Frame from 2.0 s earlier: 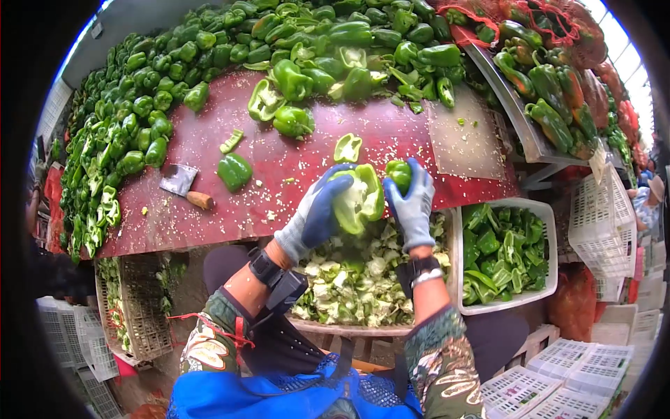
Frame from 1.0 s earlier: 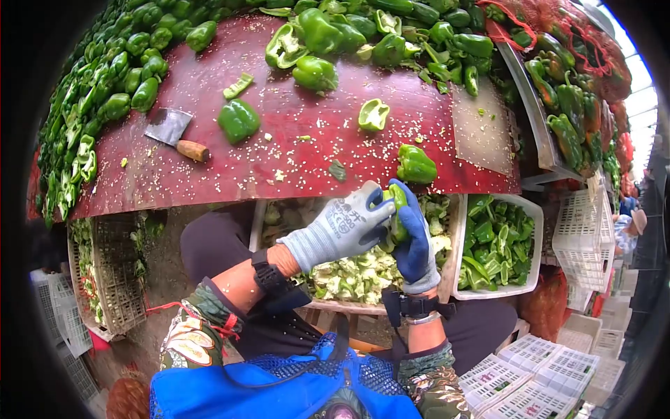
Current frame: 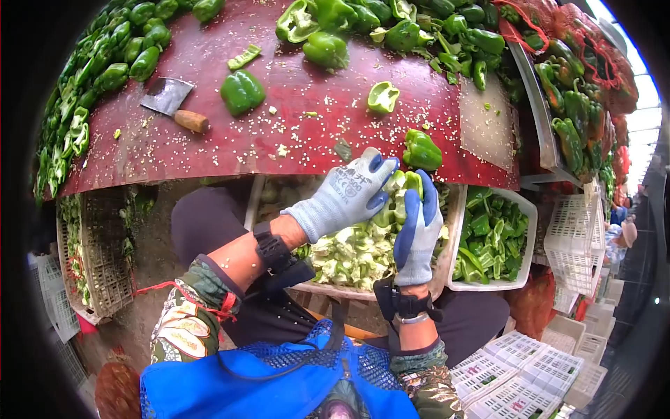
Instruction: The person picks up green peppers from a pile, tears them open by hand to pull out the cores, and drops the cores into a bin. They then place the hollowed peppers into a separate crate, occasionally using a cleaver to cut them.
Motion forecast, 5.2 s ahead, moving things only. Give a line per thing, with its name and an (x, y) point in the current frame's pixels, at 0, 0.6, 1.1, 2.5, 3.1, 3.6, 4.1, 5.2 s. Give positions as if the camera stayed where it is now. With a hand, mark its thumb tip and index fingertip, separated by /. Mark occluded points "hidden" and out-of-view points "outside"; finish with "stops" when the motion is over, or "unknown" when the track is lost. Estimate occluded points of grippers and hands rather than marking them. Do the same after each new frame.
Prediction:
large green pepper half: (404, 195) (418, 216) (419, 221) hidden (497, 256) (497, 256) (497, 256) hidden
left hand: (383, 203)/(393, 165) (368, 181)/(370, 168) (399, 209)/(417, 181) (381, 238)/(389, 227) (371, 219)/(371, 217) (373, 224)/(374, 216) (376, 227)/(376, 216) (383, 215)/(386, 195)
right hand: (414, 191)/(421, 173) (435, 213)/(434, 192) (451, 211)/(420, 182) (490, 222)/(503, 209) (511, 260)/(524, 256) (512, 255)/(521, 258) (523, 243)/(531, 241) (484, 132)/(484, 116)

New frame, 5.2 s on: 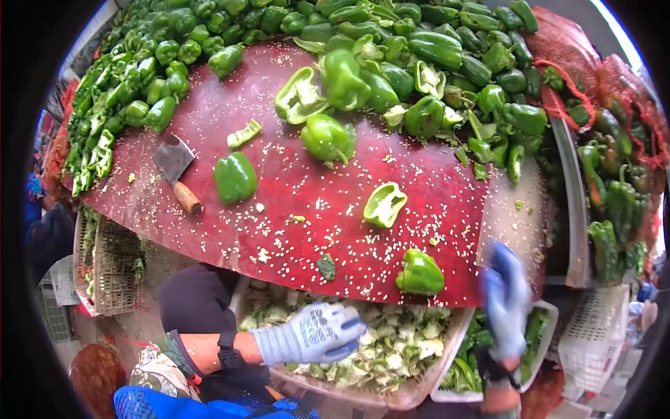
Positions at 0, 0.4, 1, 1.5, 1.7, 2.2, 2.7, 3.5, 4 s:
green pepper half with stem: (420, 274) (420, 274) (420, 274) (420, 274) (420, 274) (420, 274) (420, 274) (412, 326) (355, 347)
small green pepper piece: (384, 205) (386, 201) (352, 242) (393, 341) (387, 339) (390, 365) (368, 360) hidden hidden
left hand: (351, 348)/(360, 328) (325, 268)/(319, 233) (352, 262)/(359, 227) (371, 362)/(372, 343) (372, 363)/(371, 345) (338, 346)/(339, 335) (354, 348)/(352, 328) (355, 348)/(363, 328) (342, 366)/(358, 335)
right hand: (495, 268)/(502, 244) (396, 194)/(401, 182) (372, 247)/(364, 229) (394, 352)/(388, 327) (385, 351)/(379, 329) (413, 369)/(406, 341) (371, 367)/(382, 355) (447, 324)/(425, 288) (372, 354)/(371, 316)

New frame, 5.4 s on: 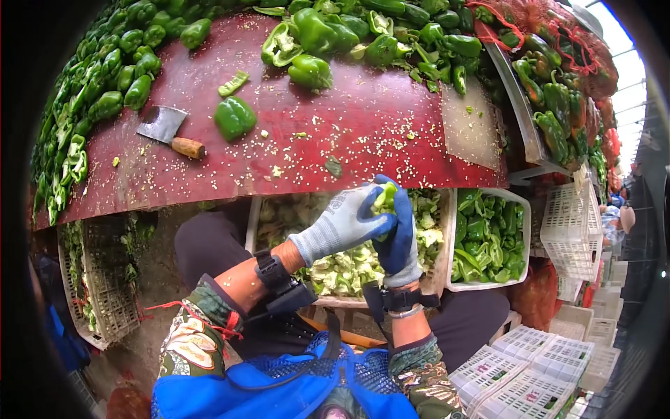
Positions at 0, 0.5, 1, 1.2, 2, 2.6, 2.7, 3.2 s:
green pepper half with stem: (384, 204) (389, 218) (401, 213) (407, 220) (408, 236) hidden hidden hidden
round green bell pepper: (310, 72) (310, 72) (310, 72) (310, 72) (310, 72) (310, 72) (310, 72) (331, 81)
left hand: (391, 220)/(390, 198) (380, 202)/(386, 190) (377, 196)/(379, 182) (373, 181)/(377, 173) (399, 255)/(408, 218) (393, 200)/(384, 175) (374, 177)/(364, 151) (344, 86)/(331, 59)
right hand: (404, 196)/(383, 180) (397, 203)/(387, 181) (436, 197)/(405, 172) (435, 201)/(411, 174) (418, 232)/(405, 219) (418, 113)/(424, 103) (418, 118)/(424, 109) (450, 160)/(449, 148)

